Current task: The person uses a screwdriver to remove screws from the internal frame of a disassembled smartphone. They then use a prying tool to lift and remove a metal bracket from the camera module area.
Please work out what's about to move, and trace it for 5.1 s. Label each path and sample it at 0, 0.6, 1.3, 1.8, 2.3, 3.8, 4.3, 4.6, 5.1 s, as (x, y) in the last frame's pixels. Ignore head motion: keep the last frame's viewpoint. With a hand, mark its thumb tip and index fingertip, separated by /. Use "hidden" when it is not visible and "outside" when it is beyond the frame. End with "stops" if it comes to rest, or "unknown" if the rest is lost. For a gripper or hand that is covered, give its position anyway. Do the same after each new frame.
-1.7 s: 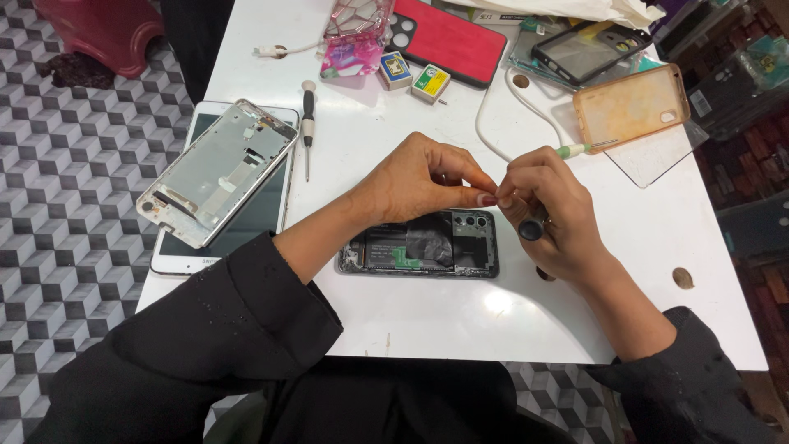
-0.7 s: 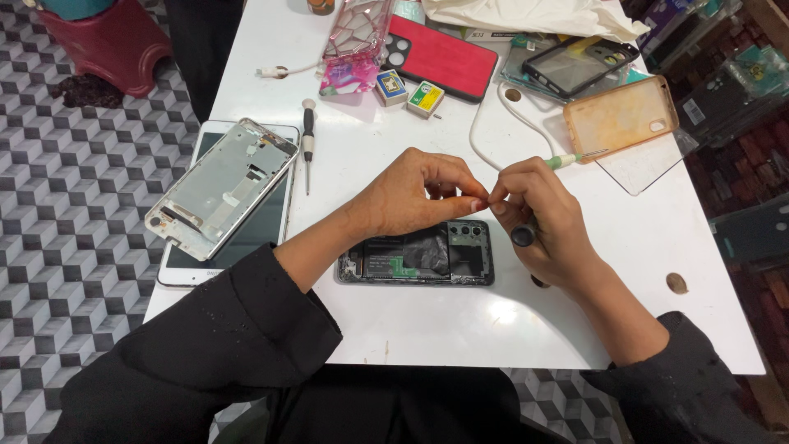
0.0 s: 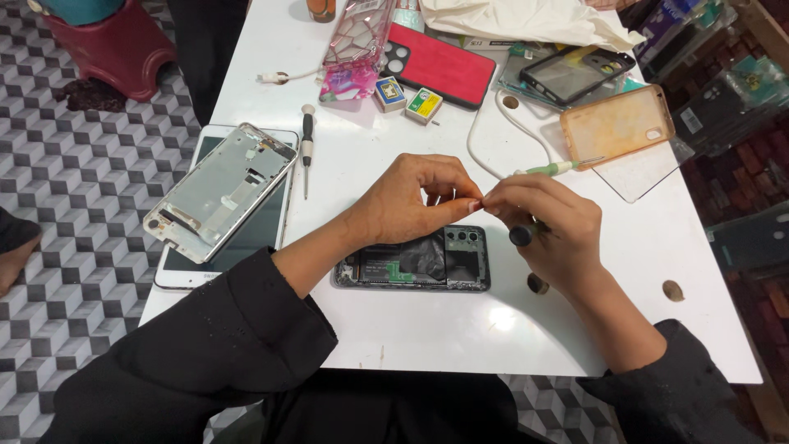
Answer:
black and green screwdriver: (523, 232) (497, 240) (486, 262) (485, 263) (489, 244) (487, 249) (490, 257) (487, 246) (489, 253)
left hand: (473, 209)/(477, 208) (442, 263)/(454, 184) (436, 266)/(452, 183) (436, 264)/(451, 186) (433, 264)/(451, 186) (432, 274)/(449, 189) stops
right hand: (499, 201)/(494, 198) (473, 268)/(463, 256) (469, 287)/(447, 277) (480, 284)/(449, 278) (496, 255)/(463, 250) (501, 250)/(521, 212) (482, 276)/(521, 217) (496, 248)/(524, 210) (488, 255)/(538, 216)

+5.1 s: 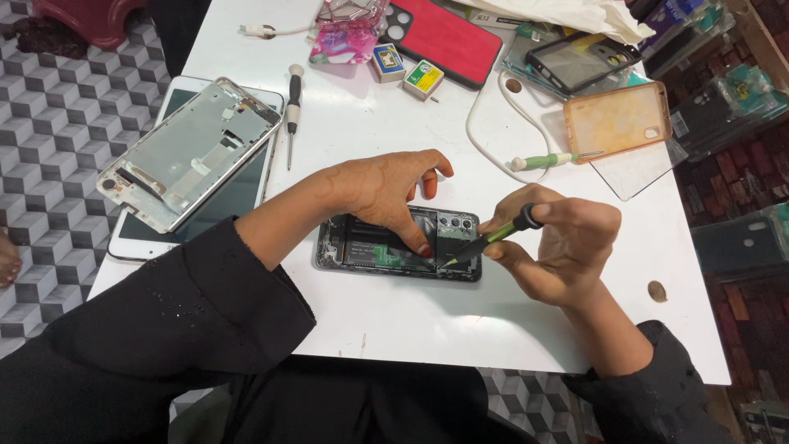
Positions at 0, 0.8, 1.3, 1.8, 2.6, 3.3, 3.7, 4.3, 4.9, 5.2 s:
opened black smartphone: (398, 244) (399, 245) (398, 245) (399, 246) (398, 245) (399, 245) (399, 246) (401, 242) (403, 227) (404, 217)
black and green screwdriver: (488, 239) (491, 239) (492, 243) (496, 246) (497, 246) (502, 239) (500, 235) (520, 184) (521, 196) (513, 177)
left hand: (421, 261)/(444, 176) (422, 261)/(443, 177) (420, 263)/(443, 178) (422, 262)/(443, 177) (421, 261)/(444, 178) (421, 260)/(444, 177) (422, 261)/(445, 178) (414, 281)/(453, 195) (431, 252)/(426, 163) (447, 231)/(412, 144)
right hand: (485, 241)/(546, 203) (491, 240)/(548, 206) (511, 227)/(557, 211) (503, 250)/(562, 221) (519, 242)/(564, 229) (522, 257)/(566, 214) (510, 240)/(562, 207) (500, 202)/(564, 149) (493, 204)/(560, 157) (499, 182)/(565, 143)

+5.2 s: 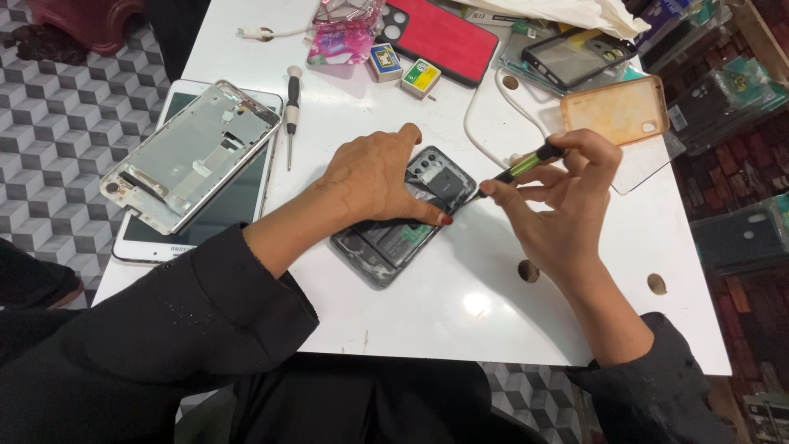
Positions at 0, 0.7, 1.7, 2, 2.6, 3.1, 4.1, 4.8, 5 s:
opened black smartphone: (402, 216) (469, 239) (425, 215) (422, 208) stops
black and green screwdriver: (509, 174) (502, 162) (530, 148) (524, 144) (523, 145) (545, 148) (528, 150) (524, 147) (525, 143)
left hand: (445, 228)/(409, 143) (456, 242)/(436, 165) (441, 269)/(416, 183) (440, 262)/(417, 188) (436, 258)/(411, 188) (438, 256)/(413, 184) (442, 259)/(421, 186) (451, 266)/(469, 198) (453, 264)/(470, 197)
right hand: (496, 178)/(561, 139) (523, 160)/(564, 158) (536, 145)/(579, 124) (511, 154)/(570, 119) (510, 157)/(568, 114) (529, 155)/(594, 119) (520, 160)/(576, 121) (521, 155)/(566, 120) (522, 155)/(567, 108)

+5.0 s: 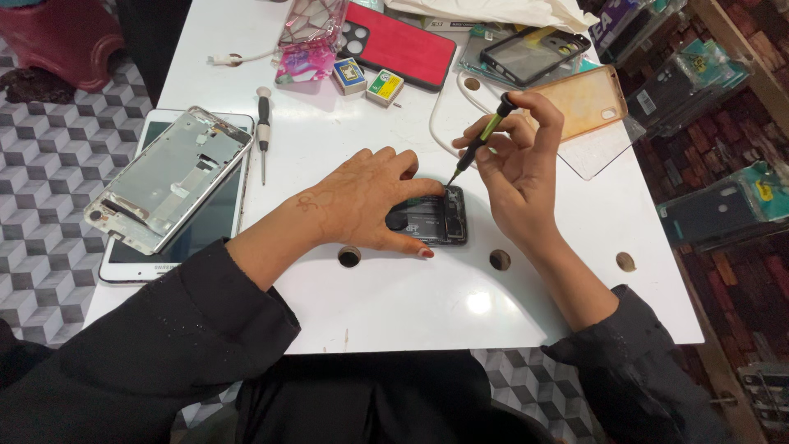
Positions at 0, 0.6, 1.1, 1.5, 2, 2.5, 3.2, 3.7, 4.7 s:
black and green screwdriver: (481, 139) (476, 146) (473, 144) (469, 147) (466, 147) (474, 145) (474, 145) (471, 148) (464, 149)
left hand: (427, 262)/(439, 197) (427, 259)/(440, 199) (427, 258)/(436, 195) (420, 266)/(435, 200) (420, 272)/(429, 199) (427, 212)/(432, 192) (425, 204)/(427, 195) (425, 205)/(430, 195) (436, 251)/(426, 198)
right hand: (480, 152)/(513, 103) (468, 159)/(506, 108) (460, 165)/(499, 109) (465, 164)/(496, 113) (456, 171)/(495, 113) (475, 160)/(507, 109) (475, 162)/(504, 105) (472, 165)/(501, 106) (449, 166)/(492, 107)

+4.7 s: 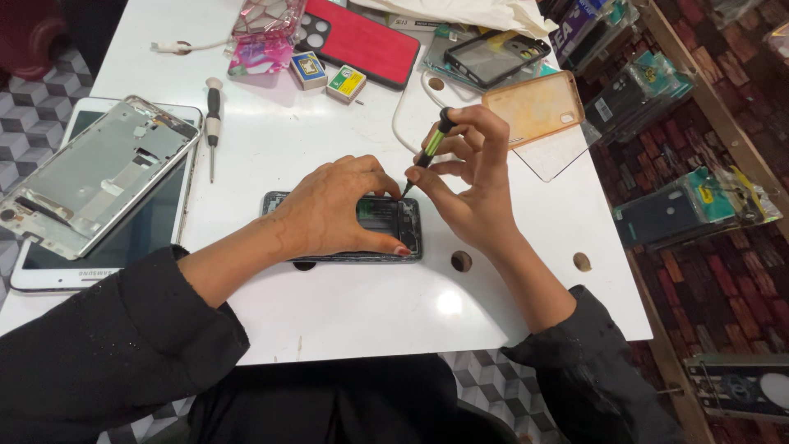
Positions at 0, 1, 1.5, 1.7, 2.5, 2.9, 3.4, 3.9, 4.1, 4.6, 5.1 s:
black and green screwdriver: (428, 153) (436, 151) (438, 152) (436, 152) (435, 151) (436, 151) (434, 157) (436, 157) (438, 156) (448, 154) (446, 153)
left hand: (401, 257)/(391, 202) (382, 200)/(389, 197) (382, 201)/(390, 196) (383, 201)/(390, 195) (381, 202)/(393, 196) (381, 203)/(393, 196) (384, 206)/(394, 198) (388, 210)/(395, 201) (383, 203)/(394, 201) (356, 209)/(390, 209) (358, 210)/(388, 209)
right hand: (414, 170)/(456, 110) (436, 168)/(467, 115) (435, 165)/(470, 115) (436, 169)/(466, 118) (434, 168)/(463, 115) (433, 170)/(462, 117) (434, 171)/(463, 121) (436, 169)/(468, 121) (440, 168)/(473, 120) (449, 164)/(489, 121) (448, 163)/(488, 119)

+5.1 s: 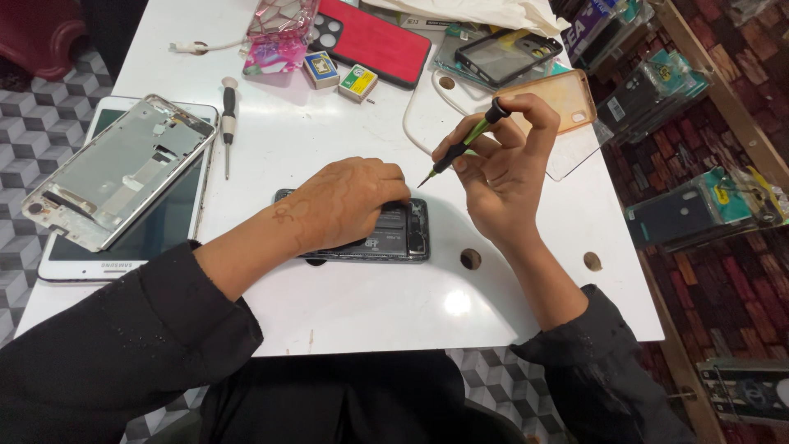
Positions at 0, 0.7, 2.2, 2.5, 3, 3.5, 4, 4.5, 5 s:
black and green screwdriver: (460, 148) (445, 152) (438, 176) (437, 177) (438, 187) (433, 184) (439, 183) (444, 180) (485, 157)
left hand: (371, 205)/(401, 204) (398, 258)/(394, 199) (398, 258)/(396, 202) (399, 258)/(395, 204) (396, 258)/(412, 214) (401, 268)/(403, 225) (406, 268)/(405, 223) (406, 259)/(406, 232) (409, 237)/(408, 236)
right hand: (461, 158)/(502, 114) (444, 165)/(479, 115) (434, 189)/(467, 132) (434, 190)/(464, 134) (438, 190)/(465, 151) (439, 190)/(447, 138) (437, 200)/(459, 145) (438, 197)/(467, 141) (469, 171)/(529, 121)

